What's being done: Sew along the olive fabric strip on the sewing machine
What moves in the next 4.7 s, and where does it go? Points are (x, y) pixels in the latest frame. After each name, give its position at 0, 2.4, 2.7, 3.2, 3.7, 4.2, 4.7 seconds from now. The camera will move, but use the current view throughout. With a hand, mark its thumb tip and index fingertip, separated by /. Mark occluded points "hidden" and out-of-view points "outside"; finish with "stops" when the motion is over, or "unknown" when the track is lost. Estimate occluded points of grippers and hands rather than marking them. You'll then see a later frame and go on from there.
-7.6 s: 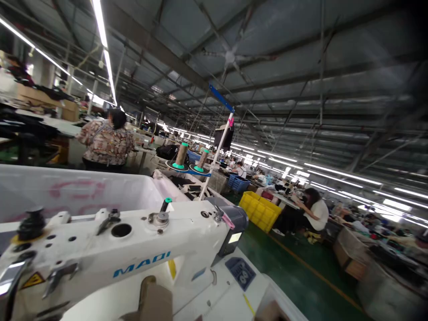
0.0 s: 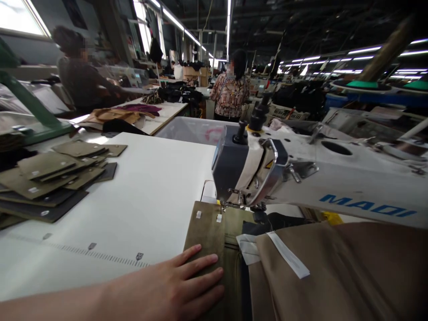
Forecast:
olive fabric strip: (213, 254) (209, 281) (209, 285) (213, 259) (213, 242) (214, 227) (215, 214)
tan garment: (328, 272) (358, 315) outside (340, 286) (317, 261) (325, 250) (321, 243)

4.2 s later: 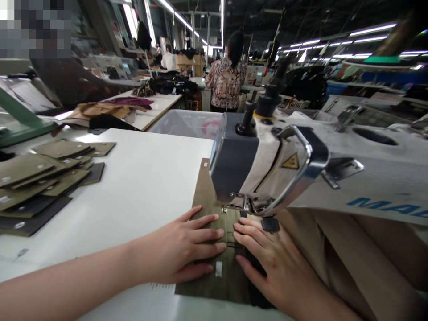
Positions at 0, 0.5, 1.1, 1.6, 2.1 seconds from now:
olive fabric strip: (214, 230) (215, 215) (217, 208) stops
tan garment: (341, 254) (333, 244) (329, 237) (325, 235) (324, 239)
left hand: (212, 271)/(226, 251) (214, 236)/(224, 226) (209, 244)/(223, 234) (211, 245)/(223, 240) (215, 246)/(221, 244)
right hand: (240, 253)/(233, 238) (239, 228)/(234, 215) (237, 225)/(235, 208) (236, 225)/(233, 206) (236, 229)/(235, 217)

